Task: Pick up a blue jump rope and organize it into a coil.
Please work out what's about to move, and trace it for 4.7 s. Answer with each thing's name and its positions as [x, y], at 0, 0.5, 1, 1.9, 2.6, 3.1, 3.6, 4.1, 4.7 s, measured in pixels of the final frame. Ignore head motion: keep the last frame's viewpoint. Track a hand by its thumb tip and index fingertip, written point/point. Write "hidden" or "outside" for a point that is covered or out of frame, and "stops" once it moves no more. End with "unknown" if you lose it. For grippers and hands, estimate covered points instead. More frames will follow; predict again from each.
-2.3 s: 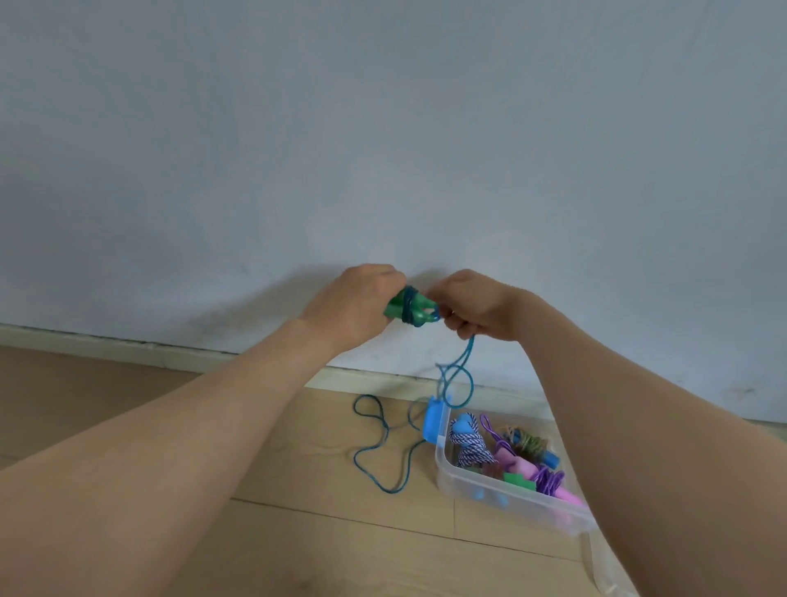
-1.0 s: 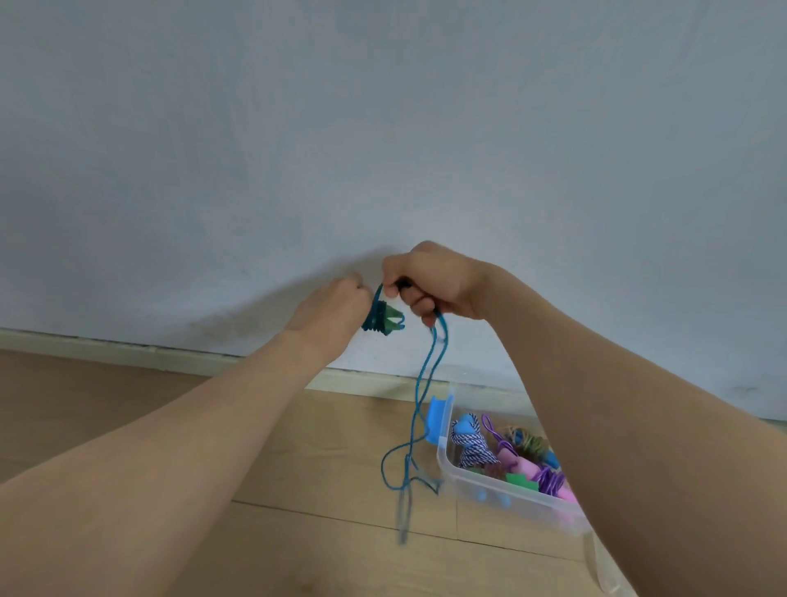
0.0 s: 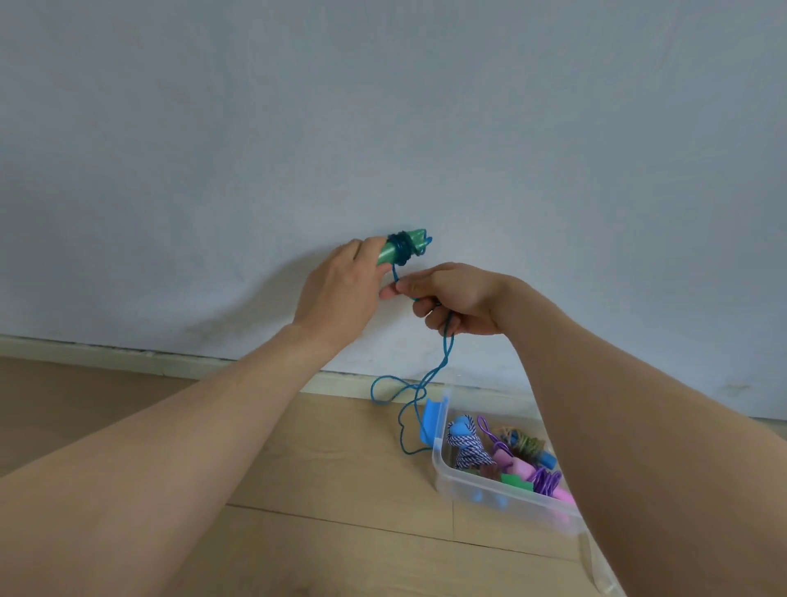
blue jump rope with green handles: [401, 249] [407, 291] [413, 264] [432, 288] [419, 293] [405, 241] [396, 311] [410, 228] [392, 283]
left hand: [381, 264]/[375, 247] [385, 295]/[388, 279] [385, 267]/[381, 253] [405, 283]/[405, 274] [398, 285]/[407, 280] [383, 240]/[381, 248] [375, 302]/[386, 294] [382, 233]/[382, 229] [382, 305]/[368, 297]
right hand: [405, 291]/[388, 303] [426, 259]/[430, 275] [425, 284]/[407, 300] [432, 282]/[426, 290] [428, 270]/[432, 287] [406, 282]/[402, 314] [434, 270]/[441, 284] [419, 267]/[416, 292] [422, 288]/[416, 305]

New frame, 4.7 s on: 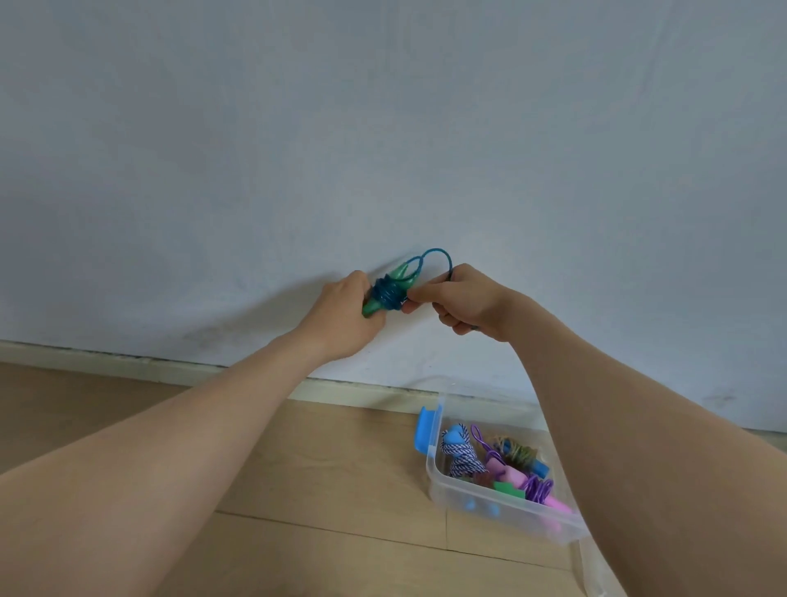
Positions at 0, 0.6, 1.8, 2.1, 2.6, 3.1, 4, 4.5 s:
blue jump rope with green handles: [389, 293] [375, 288] [397, 318] [380, 303] [375, 293] [398, 326] [395, 308] [394, 312]
left hand: [378, 314]/[365, 307] [384, 321]/[384, 301] [422, 330]/[411, 326] [410, 309]/[405, 310] [400, 296]/[374, 284] [399, 332]/[407, 319] [403, 287]/[405, 287] [389, 285]/[395, 295]
right hand: [418, 298]/[411, 315] [407, 298]/[397, 335] [415, 297]/[413, 299] [419, 300]/[417, 309] [392, 327]/[392, 352] [409, 310]/[414, 319] [427, 283]/[414, 287] [417, 299]/[407, 301]

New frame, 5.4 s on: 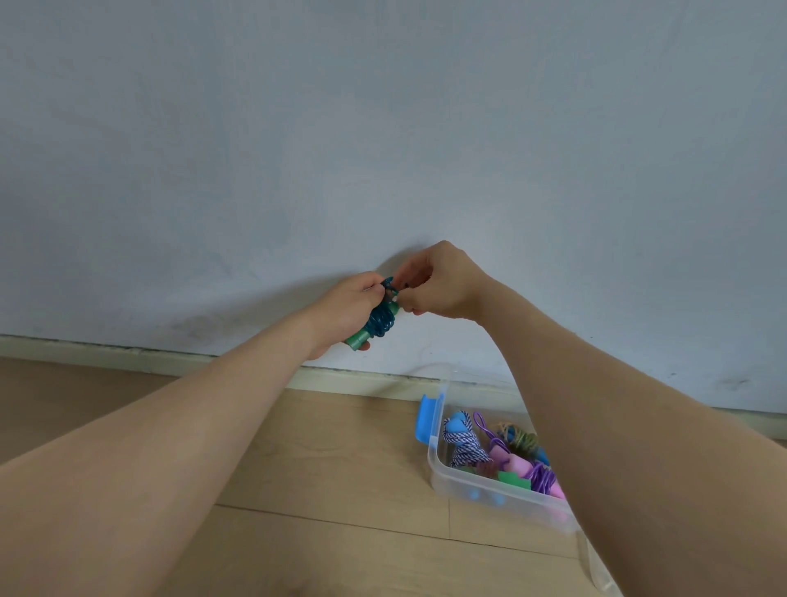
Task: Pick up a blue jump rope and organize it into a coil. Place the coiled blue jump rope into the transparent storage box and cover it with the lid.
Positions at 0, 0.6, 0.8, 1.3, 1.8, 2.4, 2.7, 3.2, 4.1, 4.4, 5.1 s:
blue jump rope with green handles: [381, 316] [389, 320] [392, 322] [417, 325] [514, 379] [550, 434] [546, 443] stops
transparent lid with blue handle: [599, 570] [599, 570] [599, 570] [599, 570] [599, 570] [599, 570] [599, 570] [739, 518] outside outside [619, 476]
left hand: [378, 288]/[391, 301] [381, 298]/[398, 300] [382, 306]/[409, 286] [419, 325]/[401, 331] [500, 403]/[498, 378] [524, 461]/[509, 421] [558, 463]/[523, 471] [556, 472]/[525, 479] [525, 425]/[580, 393] [515, 435]/[564, 402] [471, 432]/[456, 404]
right hand: [405, 299]/[398, 295] [410, 294]/[411, 299] [414, 300]/[407, 313] [452, 297]/[452, 303] [554, 344]/[540, 356] [590, 429]/[581, 414] [640, 504]/[631, 503] [603, 517]/[614, 515] [691, 481]/[709, 483] [650, 498]/[686, 506] [585, 461]/[591, 446]

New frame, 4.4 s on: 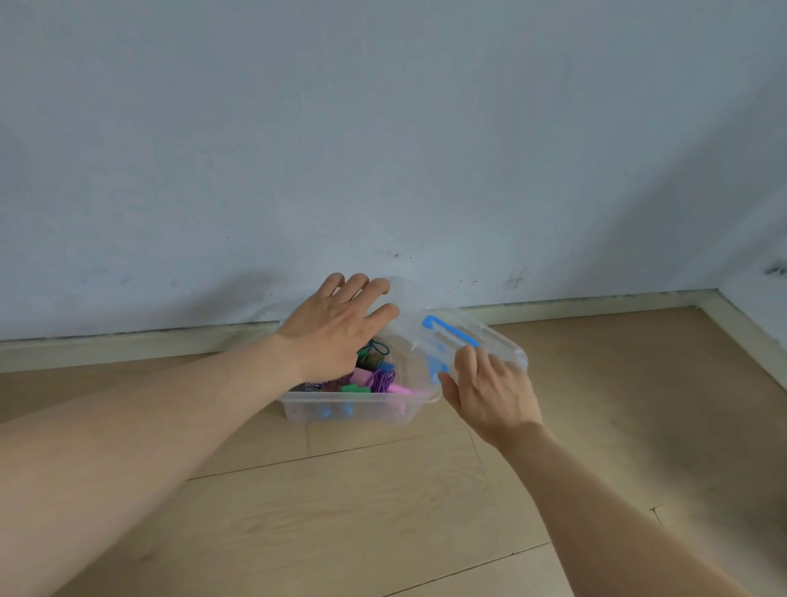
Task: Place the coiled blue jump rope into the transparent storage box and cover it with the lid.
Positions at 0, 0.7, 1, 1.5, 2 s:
transparent lid with blue handle: [455, 345] [370, 335] [368, 332] [356, 326] [346, 322]
left hand: [343, 347]/[381, 311] [310, 357]/[296, 336] [288, 359]/[275, 334] [273, 352]/[237, 322] [271, 354]/[273, 351]
right hand: [447, 371]/[470, 370] [406, 359]/[412, 347] [431, 353]/[437, 354] [431, 350]/[431, 346] [435, 344]/[430, 342]

